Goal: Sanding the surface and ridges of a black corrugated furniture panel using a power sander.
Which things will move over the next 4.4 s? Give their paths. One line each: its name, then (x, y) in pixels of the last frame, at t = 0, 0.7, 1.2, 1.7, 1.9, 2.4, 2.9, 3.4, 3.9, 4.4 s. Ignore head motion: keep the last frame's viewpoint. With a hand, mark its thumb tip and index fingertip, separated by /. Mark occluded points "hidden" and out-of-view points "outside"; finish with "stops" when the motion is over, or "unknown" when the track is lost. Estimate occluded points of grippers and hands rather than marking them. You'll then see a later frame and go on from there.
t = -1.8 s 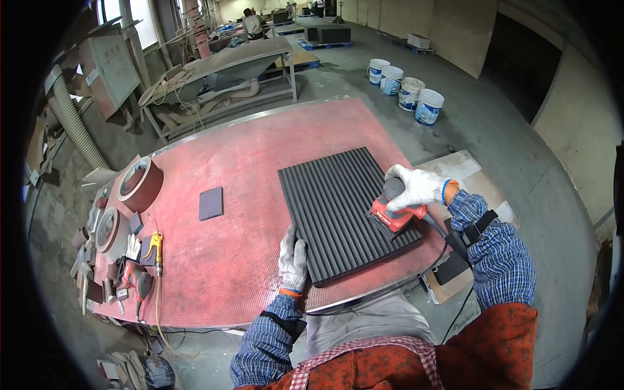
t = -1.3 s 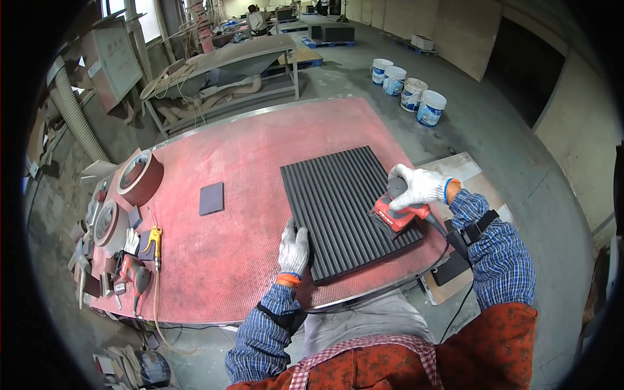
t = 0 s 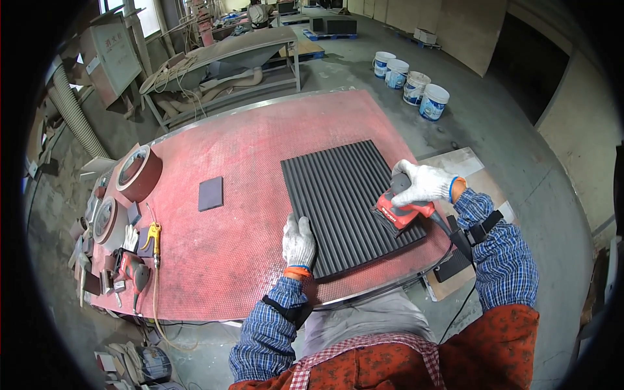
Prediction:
red and grey power sander: hidden hidden hidden (402, 202) (399, 202) (402, 204) (402, 206) (395, 203) (436, 201) (445, 222)

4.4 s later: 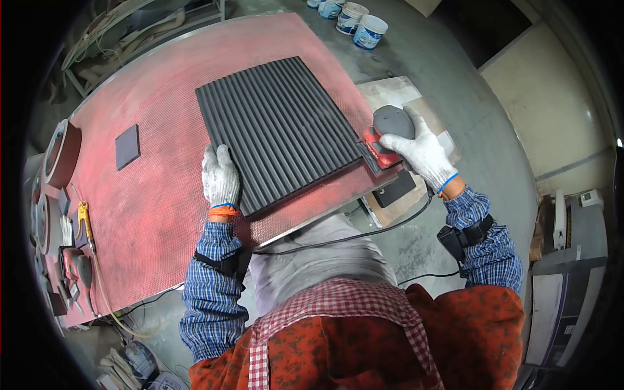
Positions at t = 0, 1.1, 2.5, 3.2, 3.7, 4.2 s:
red and grey power sander: (388, 137) (315, 53) (368, 115) (377, 133) (327, 74) (299, 42)
right hand: (383, 139)/(408, 115) (302, 57)/(328, 34) (363, 131)/(383, 102) (372, 148)/(393, 112) (317, 78)/(344, 56) (286, 41)/(312, 27)

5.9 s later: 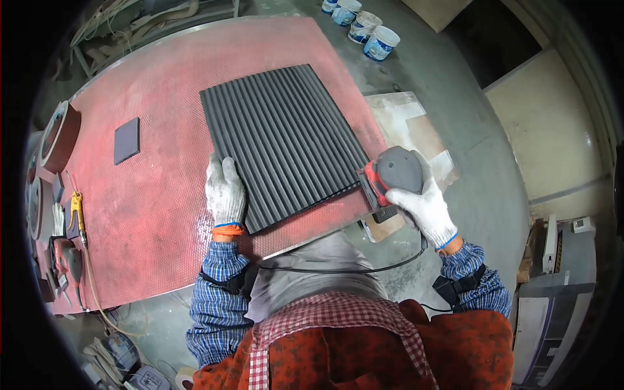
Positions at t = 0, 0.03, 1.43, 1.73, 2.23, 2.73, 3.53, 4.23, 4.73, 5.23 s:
red and grey power sander: (392, 177) (392, 177) (302, 46) (298, 46) (329, 91) (378, 168) (355, 136) (296, 52) (285, 47) (322, 99)
right hand: (388, 194)/(412, 155) (388, 194)/(412, 156) (290, 43)/(313, 31) (286, 43)/(309, 33) (318, 97)/(344, 77) (371, 190)/(396, 153) (345, 153)/(373, 127) (279, 50)/(310, 40) (270, 45)/(296, 35) (308, 106)/(340, 87)

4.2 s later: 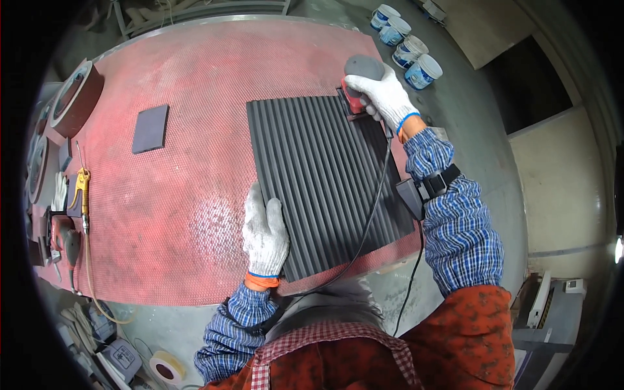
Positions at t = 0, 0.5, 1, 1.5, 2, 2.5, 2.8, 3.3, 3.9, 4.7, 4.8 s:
red and grey power sander: (360, 84) (351, 76) (383, 152) (410, 236) (413, 254) (413, 253) (403, 236) (363, 114) (341, 72) (390, 210) (398, 227)
left hand: (273, 206)/(261, 185) (271, 205)/(258, 183) (271, 200)/(258, 181) (264, 198)/(263, 189) (267, 194)/(265, 184) (267, 199)/(263, 182) (267, 202)/(265, 190) (271, 202)/(260, 181) (271, 206)/(260, 184) (268, 197)/(259, 177) (269, 194)/(258, 176)
right hand: (346, 79)/(375, 72) (337, 71)/(363, 63) (371, 162)/(399, 138) (403, 260)/(421, 223) (401, 277)/(429, 237) (403, 278)/(429, 237) (391, 260)/(421, 217) (349, 118)/(382, 106) (327, 68)/(344, 65) (379, 234)/(404, 198) (388, 252)/(416, 212)

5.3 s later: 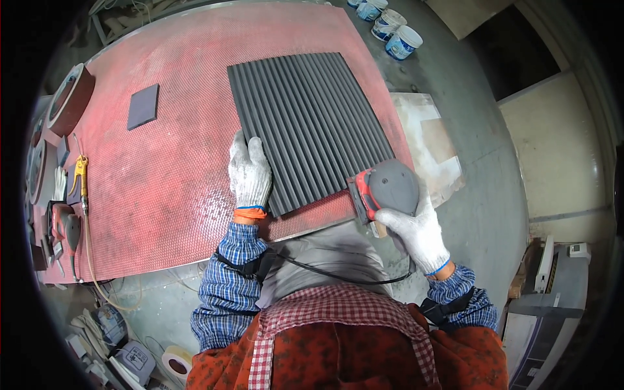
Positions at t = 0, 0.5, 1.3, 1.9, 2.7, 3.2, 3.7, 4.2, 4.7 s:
red and grey power sander: (386, 191) (346, 105) (302, 31) (319, 72) (373, 191) (366, 157) (309, 64) (285, 35) (283, 45)
left hand: (253, 139)/(242, 129) (255, 144)/(243, 133) (263, 155)/(256, 145) (258, 147)/(246, 134) (262, 147)/(243, 132) (267, 155)/(252, 135) (273, 162)/(258, 138) stops
right hand: (375, 216)/(404, 175) (333, 117)/(360, 98) (288, 27)/(300, 30) (306, 77)/(332, 68) (364, 219)/(390, 174) (358, 179)/(384, 140) (294, 68)/(323, 58) (272, 34)/(284, 39) (265, 46)/(282, 46)

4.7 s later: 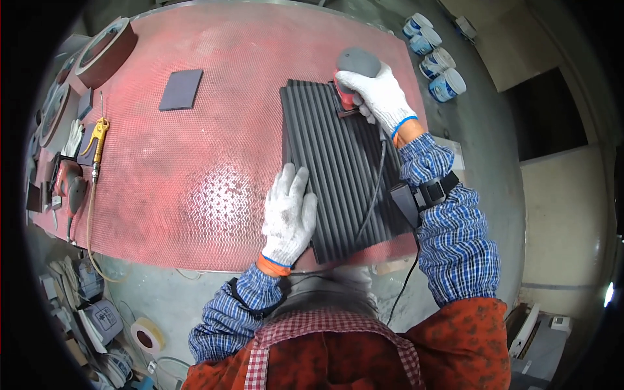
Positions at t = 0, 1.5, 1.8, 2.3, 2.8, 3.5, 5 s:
red and grey power sander: (355, 76) (399, 255) (391, 208) (358, 96) (345, 60) (338, 66) (386, 255)
right hand: (338, 73)/(351, 75) (387, 281)/(416, 241) (379, 231)/(407, 199) (344, 95)/(358, 99) (332, 56)/(341, 65) (321, 63)/(338, 71) (371, 283)/(408, 240)

